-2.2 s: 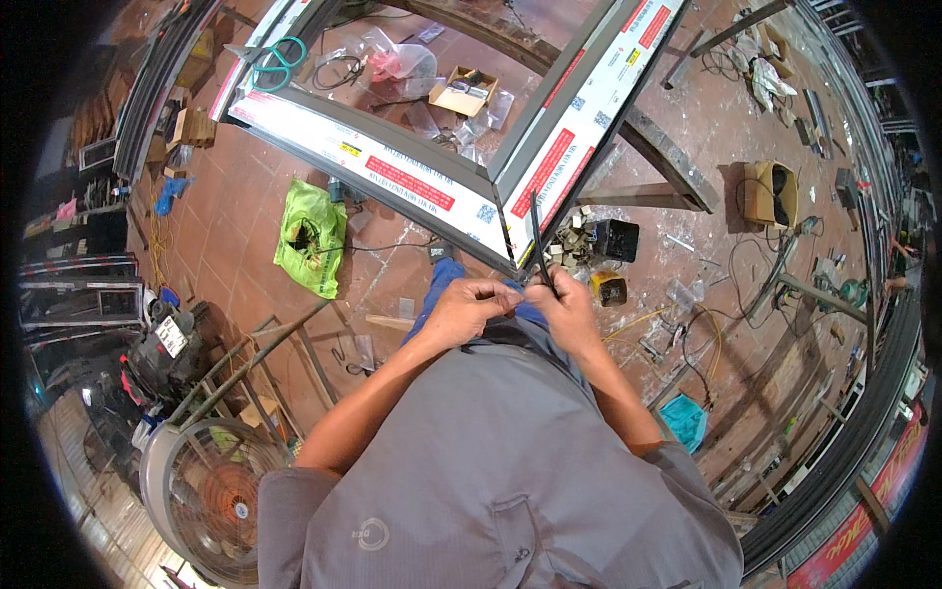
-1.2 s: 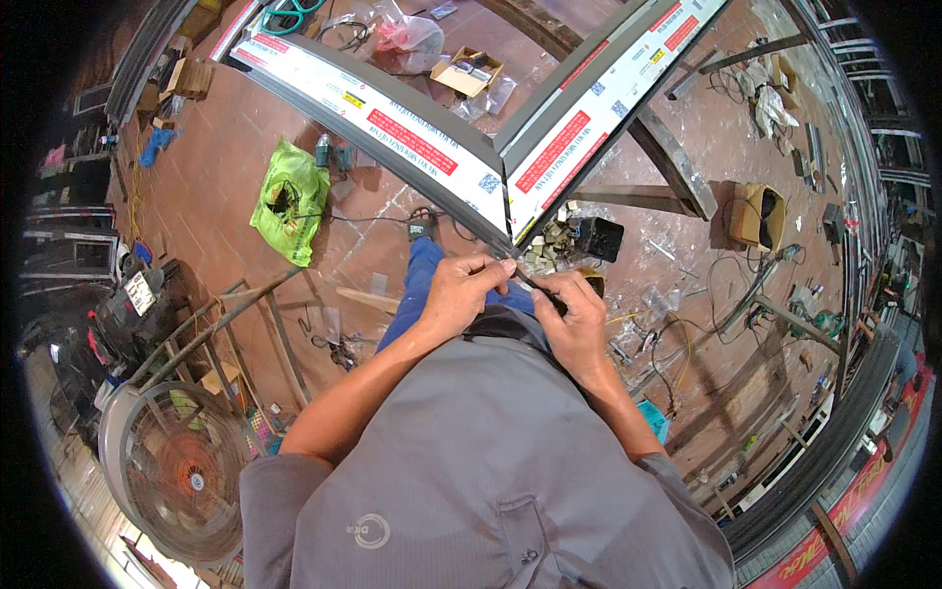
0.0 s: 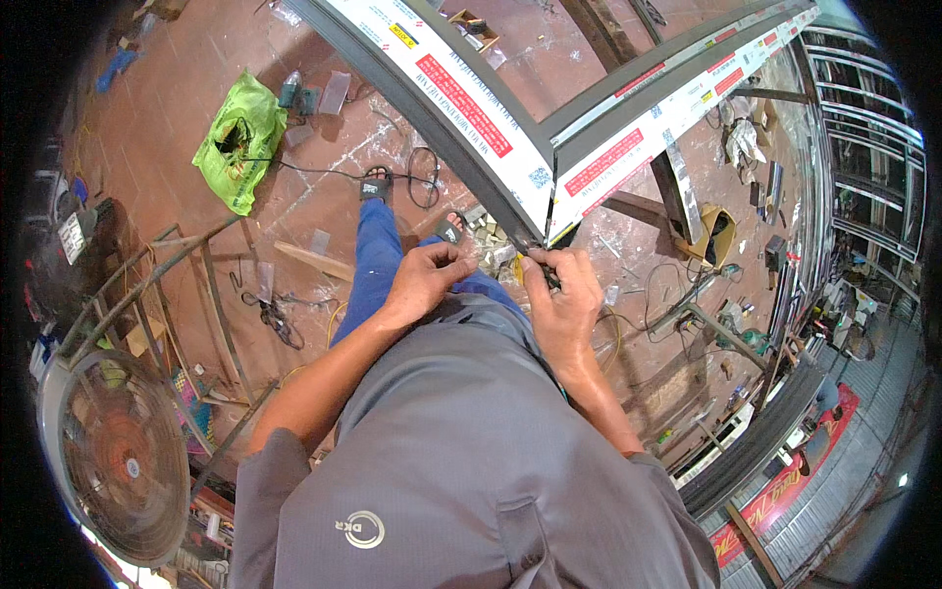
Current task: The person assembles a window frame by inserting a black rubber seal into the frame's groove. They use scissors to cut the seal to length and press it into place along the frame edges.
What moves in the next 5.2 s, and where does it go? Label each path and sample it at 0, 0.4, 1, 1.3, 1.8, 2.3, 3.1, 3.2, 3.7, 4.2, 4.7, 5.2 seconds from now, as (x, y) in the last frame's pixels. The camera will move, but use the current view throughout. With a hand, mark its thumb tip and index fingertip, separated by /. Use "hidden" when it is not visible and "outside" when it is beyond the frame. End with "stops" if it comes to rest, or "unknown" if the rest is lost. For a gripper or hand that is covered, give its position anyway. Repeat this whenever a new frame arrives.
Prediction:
black rubber seal strip: (530, 256) (495, 252) (501, 241) (494, 231) (512, 246) (530, 254) (523, 257) (521, 254) (515, 252) (516, 252) (514, 257) (518, 261)
left hand: (472, 263)/(465, 270) (461, 258)/(461, 260) (447, 247)/(454, 242) (460, 261)/(457, 255) (488, 266)/(490, 249) (500, 255)/(522, 245) (478, 230)/(502, 231) (478, 228)/(502, 231) (478, 231)/(500, 230) (483, 243)/(507, 240) (486, 246)/(507, 239) (490, 255)/(513, 243)
right hand: (531, 264)/(540, 260) (531, 261)/(540, 263) (529, 261)/(538, 264) (529, 263)/(536, 257) (528, 268)/(534, 253) (518, 265)/(529, 267) (507, 274)/(502, 274) (506, 268)/(501, 267) (503, 266)/(501, 262) (507, 263)/(496, 259) stops

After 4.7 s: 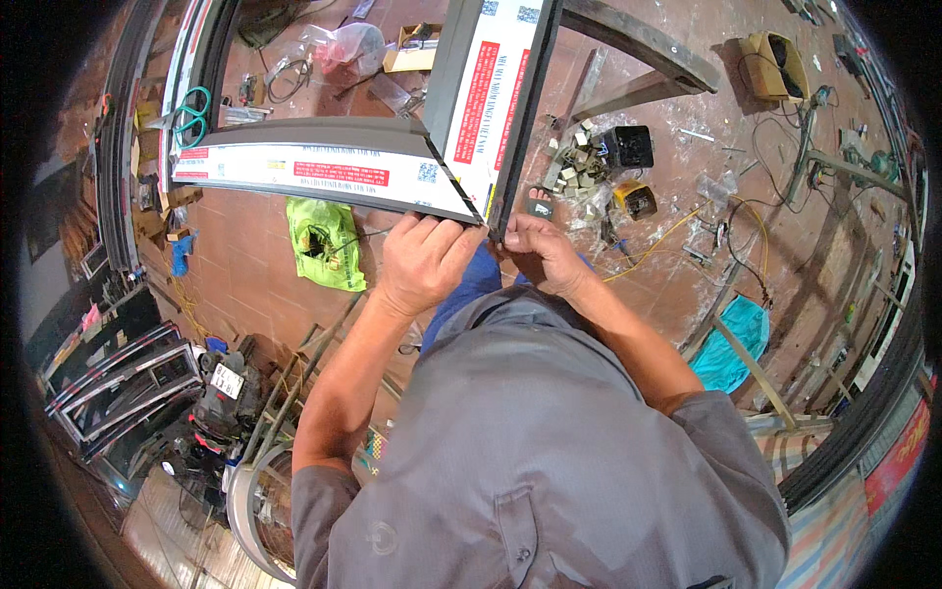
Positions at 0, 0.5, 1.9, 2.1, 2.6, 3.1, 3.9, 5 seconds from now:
black rubber seal strip: (495, 239) (497, 241) (504, 224) (504, 224) (513, 215) (443, 132) (489, 153) (494, 235)
left hand: (468, 243)/(479, 227) (475, 249)/(486, 227) (400, 184)/(426, 177) (415, 174)/(420, 169) (421, 178)/(419, 171) (485, 183)/(472, 174) (494, 185)/(486, 181) (481, 246)/(475, 244)
right hand: (505, 236)/(503, 243) (509, 234)/(495, 242) (472, 178)/(474, 162) (477, 176)/(478, 161) (511, 160)/(513, 174) (323, 55)/(368, 70) (370, 53)/(407, 83) (503, 244)/(504, 241)

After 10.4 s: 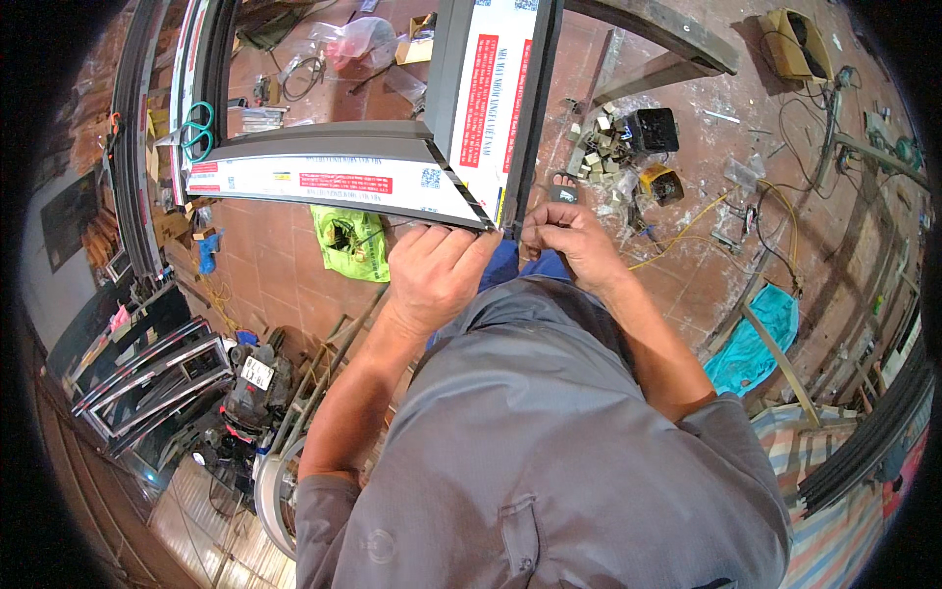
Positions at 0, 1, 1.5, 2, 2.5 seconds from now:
black rubber seal strip: (512, 233) (517, 229) (515, 230) (497, 227) (455, 213)
left hand: (483, 245)/(495, 235) (491, 234)/(502, 231) (490, 235)/(495, 232) (475, 238)/(474, 238) (392, 201)/(412, 199)

